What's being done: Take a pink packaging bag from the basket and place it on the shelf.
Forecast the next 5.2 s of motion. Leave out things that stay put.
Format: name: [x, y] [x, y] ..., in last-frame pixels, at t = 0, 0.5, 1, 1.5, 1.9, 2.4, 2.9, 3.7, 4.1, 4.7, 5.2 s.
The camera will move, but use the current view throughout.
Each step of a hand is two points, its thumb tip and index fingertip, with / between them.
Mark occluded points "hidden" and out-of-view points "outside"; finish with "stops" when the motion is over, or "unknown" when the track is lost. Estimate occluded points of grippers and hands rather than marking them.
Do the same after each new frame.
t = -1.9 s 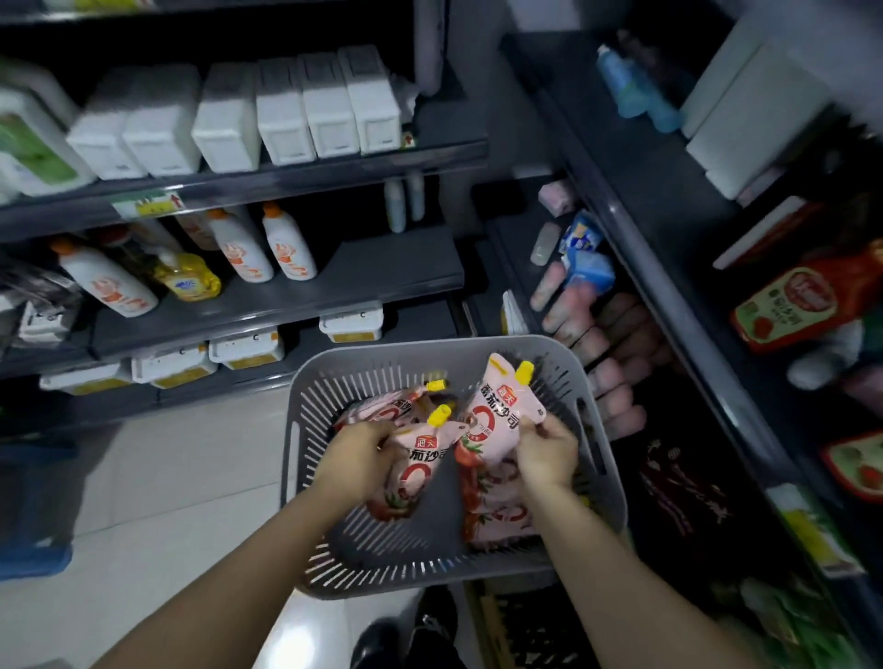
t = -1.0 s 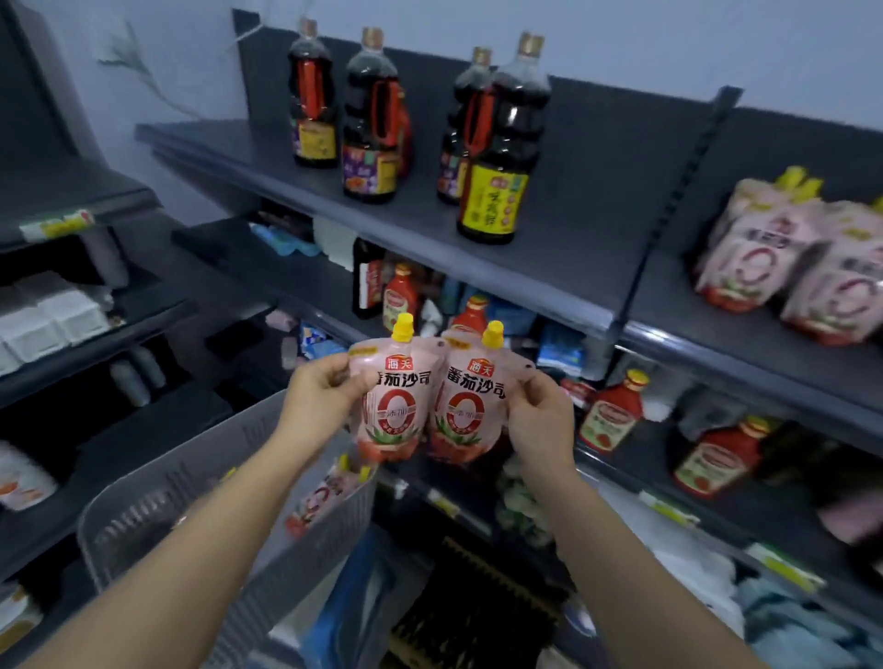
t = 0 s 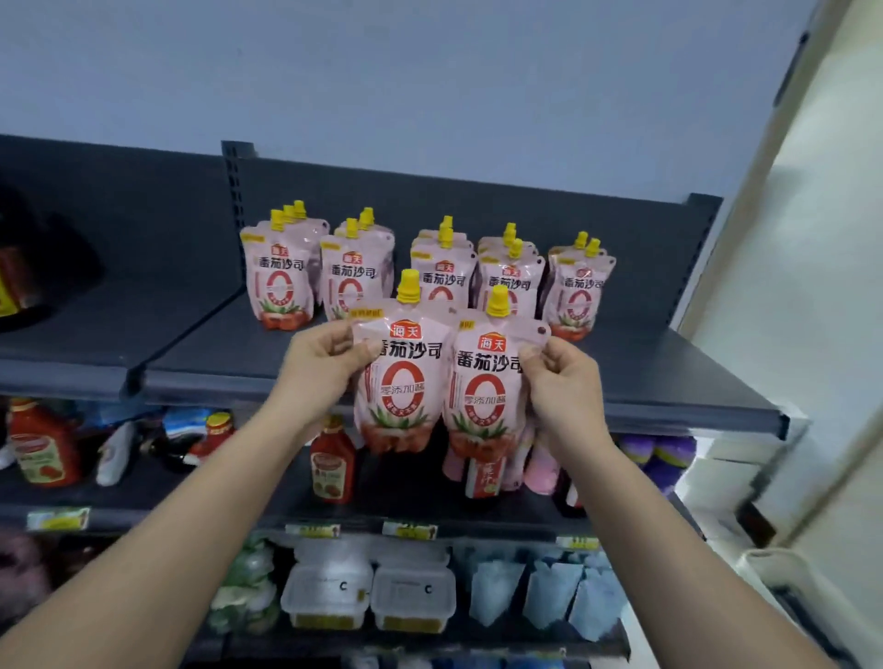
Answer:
pink ketchup pouch with yellow cap: [402, 372] [537, 309] [574, 323] [599, 329] [599, 331] [599, 330] [600, 329] [599, 332] [599, 332] hidden hidden
pink ketchup pouch with yellow cap: [488, 382] [609, 284] [637, 274] [656, 257] [668, 259] [669, 262] [675, 263] [737, 272] [737, 272] hidden hidden
left hand: [376, 343]/[385, 325] [518, 279]/[528, 279] [562, 296]/[571, 293] [588, 308]/[597, 296] [589, 310]/[599, 299] [590, 309]/[596, 300] [590, 305]/[592, 295] [579, 301]/[567, 270] [505, 291]/[491, 261] [126, 512]/[85, 480] outside
right hand: [524, 348]/[509, 355] [622, 278]/[611, 280] [621, 283]/[611, 278] [607, 293]/[606, 283] [609, 292]/[605, 285] [613, 295]/[604, 285] [621, 294]/[613, 288] [653, 257]/[640, 251] [577, 258]/[572, 221] [282, 425]/[259, 384] outside

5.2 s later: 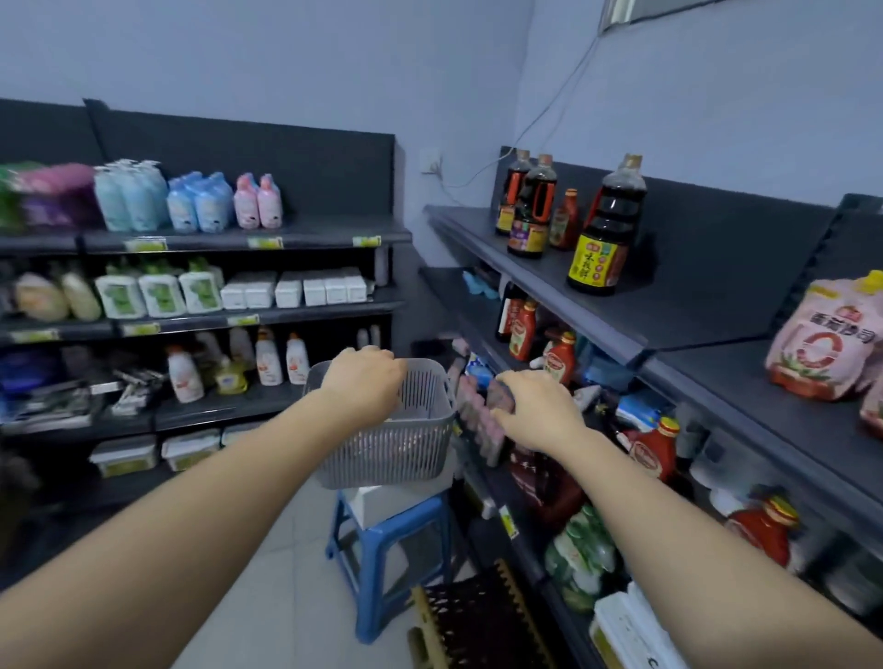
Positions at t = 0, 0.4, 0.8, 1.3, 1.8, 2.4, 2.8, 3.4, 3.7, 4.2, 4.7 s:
pink ketchup pouch with yellow cap: hidden [367, 424] [367, 424] [367, 424] [367, 423] [370, 445] [362, 455] [357, 420] [375, 373] [451, 329] [609, 320]
pink ketchup pouch with yellow cap: hidden hidden [415, 437] [415, 437] [410, 435] [404, 452] [394, 454] [386, 411] [410, 372] [481, 344] [656, 354]
left hand: [398, 386]/[399, 367] [362, 371]/[353, 362] [358, 368]/[359, 363] [349, 401]/[351, 398] [352, 430]/[351, 423] [370, 432]/[367, 436] [359, 445]/[358, 447] [353, 415]/[356, 413] [369, 374]/[372, 364] [446, 319]/[454, 318] [608, 307]/[619, 301]
right hand: [490, 410]/[501, 388] [425, 390]/[433, 376] [421, 379]/[426, 370] [412, 404]/[422, 407] [414, 431]/[419, 435] [416, 446]/[418, 450] [411, 444]/[412, 449] [388, 398]/[392, 391] [416, 359]/[416, 351] [498, 324]/[492, 316] [692, 315]/[691, 323]

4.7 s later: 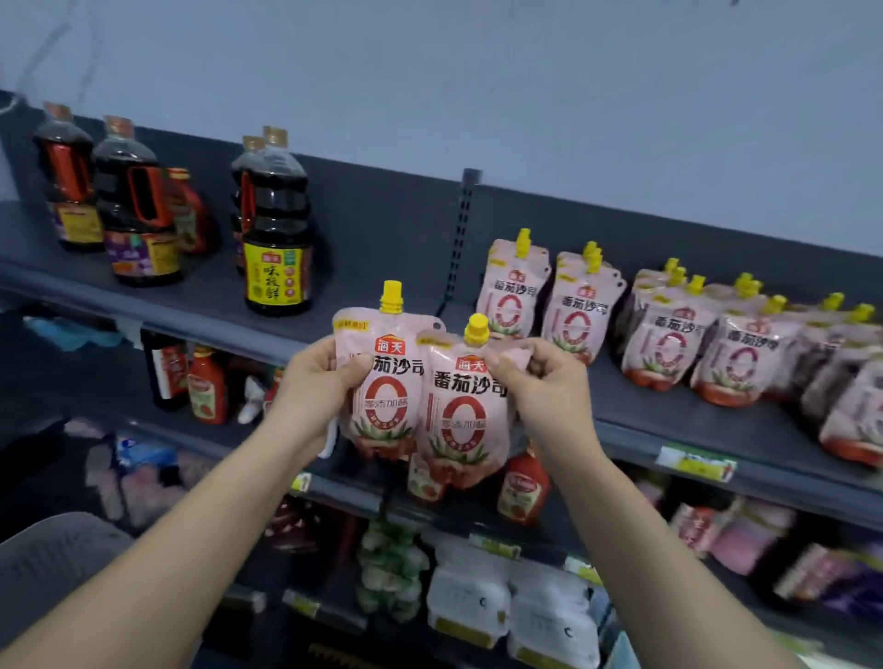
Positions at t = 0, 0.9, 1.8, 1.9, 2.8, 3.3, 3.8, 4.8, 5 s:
pink ketchup pouch with yellow cap: [385, 381] [517, 308] [501, 321] stops
pink ketchup pouch with yellow cap: [466, 407] [606, 332] [584, 344] [582, 342] [568, 324] [576, 345] [557, 354] [590, 346] [589, 346]
left hand: [368, 359]/[381, 349] [505, 289]/[512, 281] [491, 305]/[494, 298] [492, 305]/[494, 298] [453, 319]/[439, 279] [394, 381]/[376, 339] [452, 370]/[441, 330] [568, 352]/[569, 305] [582, 350]/[571, 323]
right hand: [483, 350]/[490, 362] [624, 290]/[631, 290] [600, 325]/[602, 316] [598, 324]/[601, 314] [554, 307]/[582, 264] [526, 367]/[543, 338] [561, 349]/[580, 347] [585, 370]/[596, 344] [589, 366]/[599, 343]

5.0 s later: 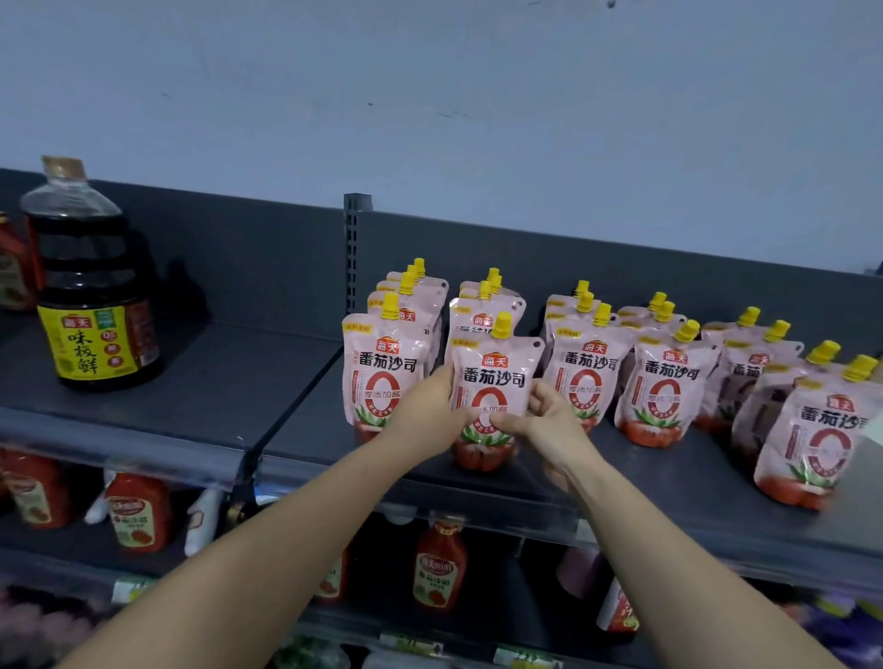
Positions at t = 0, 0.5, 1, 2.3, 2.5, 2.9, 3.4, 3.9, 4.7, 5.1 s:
pink ketchup pouch with yellow cap: [490, 397] [488, 354] [495, 353] [484, 387] [481, 387] [481, 388] [483, 389] [491, 389] [493, 387] [477, 403]
left hand: [478, 406]/[466, 372] [472, 337]/[473, 345] [484, 343]/[478, 351] [478, 377]/[474, 345] [471, 380]/[470, 347] [470, 379]/[469, 348] [475, 383]/[475, 348] [483, 378]/[433, 311] [468, 383]/[474, 314] [465, 404]/[463, 328]
right hand: [490, 424]/[501, 392] [484, 409]/[510, 329] [490, 398]/[515, 336] [516, 304]/[500, 314] [501, 309]/[498, 318] [500, 333]/[492, 326] [517, 338]/[503, 319] [507, 315]/[511, 305] [523, 316]/[520, 302] [491, 350]/[503, 326]

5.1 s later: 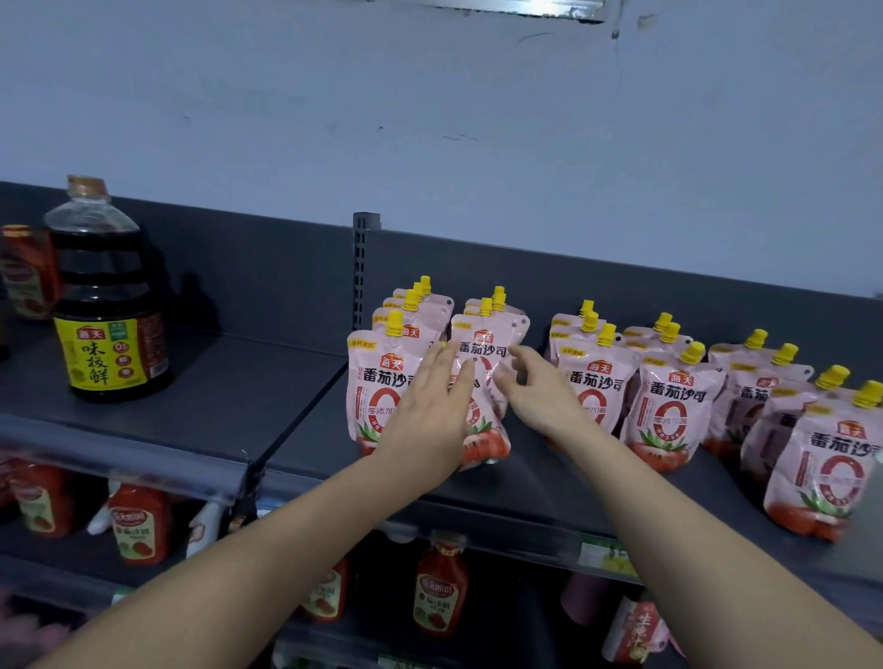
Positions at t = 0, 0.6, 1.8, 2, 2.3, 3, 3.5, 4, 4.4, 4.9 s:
pink ketchup pouch with yellow cap: [480, 421] [475, 419] [505, 395] [494, 404] stops
left hand: [469, 422]/[468, 346] [449, 424]/[460, 392] [485, 417]/[478, 386] [469, 414]/[473, 390] [476, 413]/[473, 394] [481, 425]/[472, 382] [482, 437]/[469, 376] [408, 419]/[342, 336] [409, 412]/[369, 359] [410, 414]/[346, 340]
right hand: [496, 368]/[508, 344] [476, 415]/[483, 409] [515, 414]/[538, 408] [508, 420]/[529, 417] [504, 417]/[527, 415] [503, 408]/[526, 417] [510, 400]/[521, 400] [488, 428]/[502, 397] [483, 428]/[503, 392] [488, 425]/[498, 399]

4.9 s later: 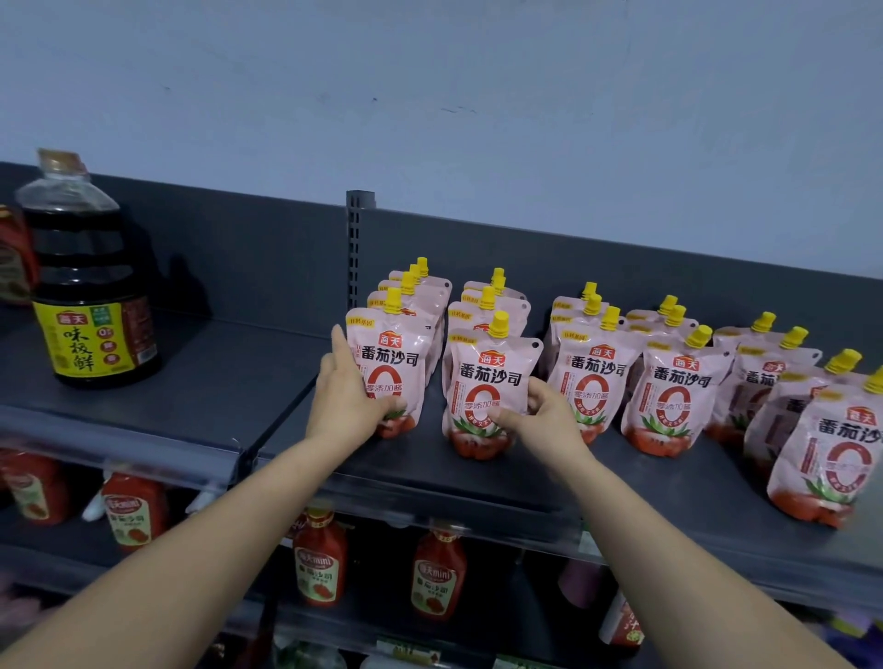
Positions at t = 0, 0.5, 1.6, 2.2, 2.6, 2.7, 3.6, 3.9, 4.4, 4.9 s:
pink ketchup pouch with yellow cap: [487, 390] [504, 337] [513, 340] [507, 358] [487, 390] [489, 391] [485, 394] [485, 394] [485, 394] hidden
left hand: [407, 401]/[339, 325] [497, 424]/[478, 323] [486, 390]/[484, 319] [473, 427]/[474, 324] [480, 434]/[477, 376] [479, 431]/[478, 377] [419, 450]/[431, 385] [295, 491]/[308, 430] outside outside
right hand: [487, 412]/[497, 385] [515, 342]/[504, 338] [523, 345]/[513, 340] [515, 376]/[516, 356] [498, 407]/[496, 389] [499, 407]/[497, 389] [491, 398]/[530, 340] [380, 482]/[397, 415] outside/[88, 622] outside

